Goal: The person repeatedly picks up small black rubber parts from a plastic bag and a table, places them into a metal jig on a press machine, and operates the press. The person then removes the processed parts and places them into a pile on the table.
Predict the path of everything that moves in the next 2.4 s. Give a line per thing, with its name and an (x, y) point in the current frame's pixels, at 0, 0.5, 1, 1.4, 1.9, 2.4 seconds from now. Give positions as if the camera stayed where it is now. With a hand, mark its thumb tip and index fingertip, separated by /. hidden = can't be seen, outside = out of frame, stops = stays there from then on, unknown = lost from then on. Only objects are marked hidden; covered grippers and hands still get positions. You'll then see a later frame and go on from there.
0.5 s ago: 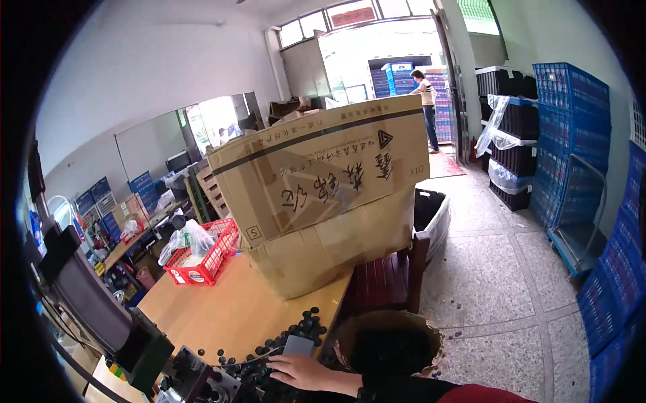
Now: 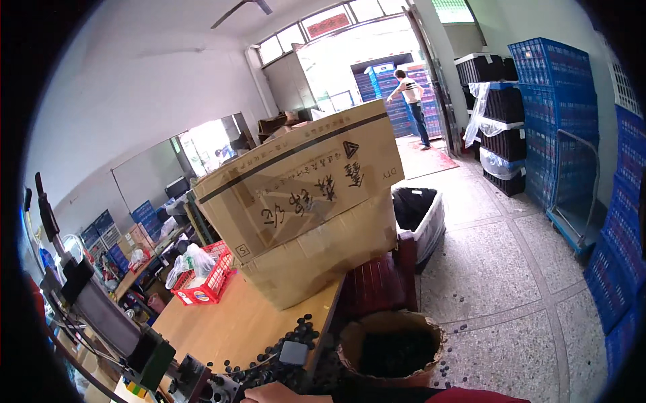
black rubber ring: hidden hidden hidden (211, 396) (217, 393) (316, 362)
right hand: outside/(255, 400) outside outside outside (214, 401)/(211, 384) (317, 367)/(313, 349)

